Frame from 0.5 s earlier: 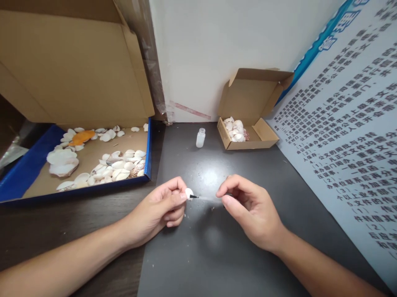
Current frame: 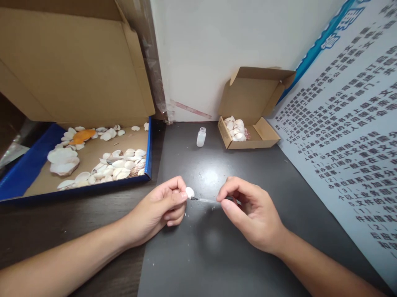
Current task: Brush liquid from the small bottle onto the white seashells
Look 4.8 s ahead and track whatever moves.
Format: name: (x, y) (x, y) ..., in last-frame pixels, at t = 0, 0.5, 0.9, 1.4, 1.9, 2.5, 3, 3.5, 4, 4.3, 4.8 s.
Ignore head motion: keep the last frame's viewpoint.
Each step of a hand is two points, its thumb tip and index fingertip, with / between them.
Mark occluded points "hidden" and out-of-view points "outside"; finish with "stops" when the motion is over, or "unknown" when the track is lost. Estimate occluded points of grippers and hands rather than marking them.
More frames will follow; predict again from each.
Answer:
small applicator brush with black cap: (212, 202) (212, 200) (211, 195) (210, 196) (212, 198) (209, 194) (211, 190) (212, 194) (211, 194) (211, 198) (211, 201)
right hand: (217, 202)/(216, 207) (217, 200)/(216, 205) (216, 199)/(215, 204) (217, 197)/(216, 203) (216, 197)/(216, 203) (216, 196)/(216, 202) (218, 192)/(217, 198) (217, 196)/(218, 204) stops

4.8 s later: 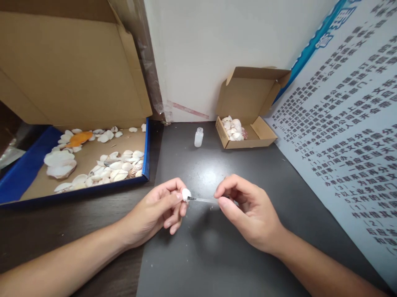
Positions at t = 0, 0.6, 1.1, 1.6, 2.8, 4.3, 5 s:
small applicator brush with black cap: (208, 200) (210, 190) (207, 191) (207, 191) (207, 191) (206, 199) (206, 193)

